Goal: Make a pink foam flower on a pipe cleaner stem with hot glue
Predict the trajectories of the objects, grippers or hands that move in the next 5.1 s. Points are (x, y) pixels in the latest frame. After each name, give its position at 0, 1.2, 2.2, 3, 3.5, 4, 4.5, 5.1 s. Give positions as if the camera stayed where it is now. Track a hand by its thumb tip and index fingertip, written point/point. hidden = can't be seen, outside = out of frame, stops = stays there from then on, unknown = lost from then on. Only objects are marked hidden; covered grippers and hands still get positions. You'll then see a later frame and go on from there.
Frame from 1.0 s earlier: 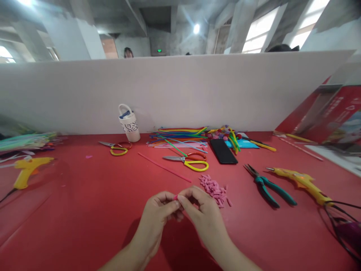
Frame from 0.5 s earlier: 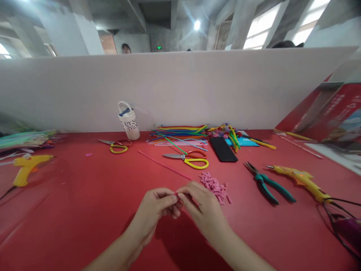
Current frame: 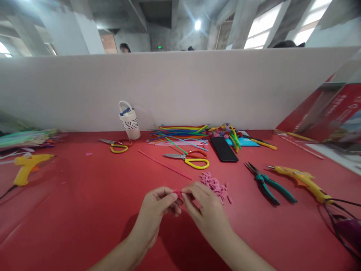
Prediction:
pink pipe cleaner with coiled end: (178, 195) (176, 196) (158, 174) (173, 183) (176, 182) (181, 152) (177, 162) (182, 154)
left hand: (179, 195)/(179, 201) (176, 192)/(175, 200) (180, 207)/(178, 209) (176, 196)/(173, 202) (177, 185)/(175, 187) (180, 153)/(179, 155) (171, 158)/(173, 166) (181, 154)/(178, 159)
right hand: (187, 193)/(184, 201) (182, 196)/(178, 201) (181, 205)/(182, 214) (187, 195)/(178, 188) (183, 179)/(175, 184) (186, 152)/(183, 160) (181, 160)/(178, 168) (186, 152)/(183, 161)

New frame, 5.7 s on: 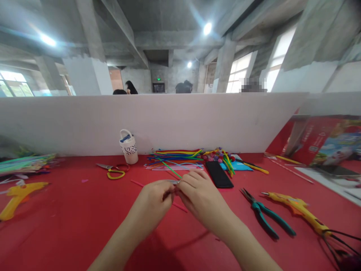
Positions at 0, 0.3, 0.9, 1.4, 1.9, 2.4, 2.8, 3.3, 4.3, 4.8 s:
pink pipe cleaner with coiled end: (175, 190) (180, 191) (220, 210) (227, 206) (177, 183) (174, 192) (181, 197) (173, 183) (178, 185) (181, 191)
left hand: (173, 194)/(176, 201) (180, 193)/(178, 196) (172, 188)/(178, 193) (172, 193)/(175, 201) (174, 183)/(174, 188) (172, 187)/(175, 194) (178, 197)/(175, 202) (172, 183)/(173, 190) (178, 188)/(177, 189) (181, 189)/(180, 192)
right hand: (178, 189)/(177, 198) (183, 183)/(183, 193) (178, 190)/(173, 195) (179, 194)/(177, 200) (180, 183)/(178, 191) (178, 188)/(174, 196) (180, 188)/(182, 195) (175, 189)/(170, 192) (183, 185)/(184, 190) (185, 187)/(182, 192)

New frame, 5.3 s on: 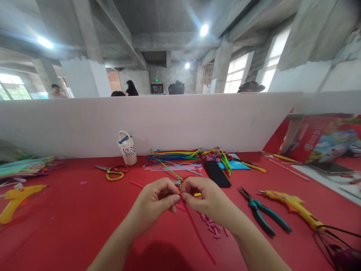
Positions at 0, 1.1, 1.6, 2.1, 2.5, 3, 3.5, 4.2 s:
pink pipe cleaner with coiled end: (189, 215) (186, 217) (174, 182) (177, 185) (181, 189) (173, 187) (175, 189) (175, 199)
left hand: (179, 197)/(178, 198) (177, 193)/(175, 195) (173, 181)/(169, 183) (176, 186)/(175, 186) (180, 197)/(180, 198) (173, 187)/(171, 187) (173, 187)/(171, 187) (174, 191)/(173, 186)
right hand: (186, 195)/(186, 200) (180, 195)/(182, 197) (179, 186)/(177, 190) (184, 182)/(176, 182) (182, 180)/(180, 178) (184, 180)/(176, 180) (181, 187)/(172, 188) (177, 197)/(173, 202)

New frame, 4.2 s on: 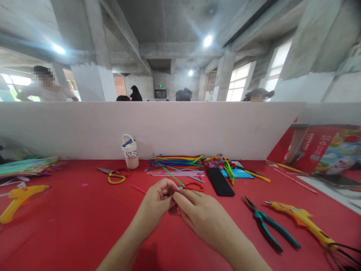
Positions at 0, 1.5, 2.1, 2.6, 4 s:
pink pipe cleaner with coiled end: (178, 206) (178, 196) (195, 231) (202, 213) (196, 229)
left hand: (178, 198)/(176, 192) (181, 201)/(176, 210) (178, 202)/(174, 211) (181, 202)/(185, 190) (169, 208)/(175, 218)
right hand: (181, 205)/(176, 209) (191, 195)/(178, 191) (183, 204)/(179, 212) (189, 200)/(187, 209) (182, 211)/(180, 216)

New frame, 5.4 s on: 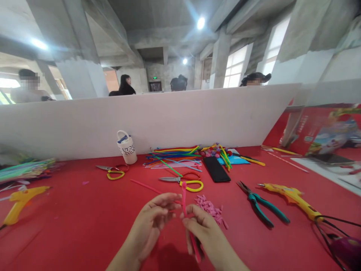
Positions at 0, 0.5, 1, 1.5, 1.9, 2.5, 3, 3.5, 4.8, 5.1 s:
pink pipe cleaner with coiled end: (186, 213) (169, 225) (166, 246) (180, 247) (178, 247) (179, 243) (178, 243) (177, 244) (182, 247) (177, 251)
left hand: (172, 213)/(176, 200) (168, 206)/(174, 209) (173, 228)/(171, 243) (183, 237)/(185, 259) (186, 234)/(186, 258) (185, 233)/(184, 255) (183, 233)/(185, 255) (181, 229)/(188, 247) (184, 230)/(185, 239) (184, 233)/(186, 240)
right hand: (182, 219)/(177, 219) (175, 247)/(172, 252) (187, 224)/(180, 219) (186, 237)/(183, 241) (186, 242)/(186, 245) (185, 239)/(185, 245) (186, 238)/(185, 241) (188, 229)/(184, 230) (187, 226)/(178, 221) (187, 228)/(178, 225)

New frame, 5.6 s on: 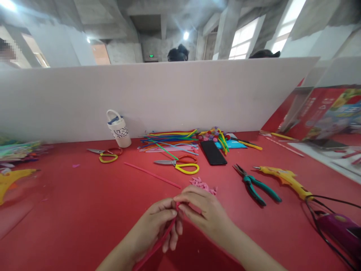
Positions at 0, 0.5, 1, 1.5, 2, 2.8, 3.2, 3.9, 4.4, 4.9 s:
pink pipe cleaner with coiled end: (170, 227) (176, 205) (176, 200) (176, 199) (176, 202) (176, 207) (176, 202) (175, 205) stops
left hand: (177, 212)/(180, 218) (179, 206)/(175, 215) (177, 203)/(176, 214) (175, 207)/(177, 216) (174, 208)/(179, 217) (174, 204)/(173, 221) (176, 206)/(178, 216) (170, 209)/(180, 217) (169, 207)/(172, 219) (172, 208)/(170, 221)

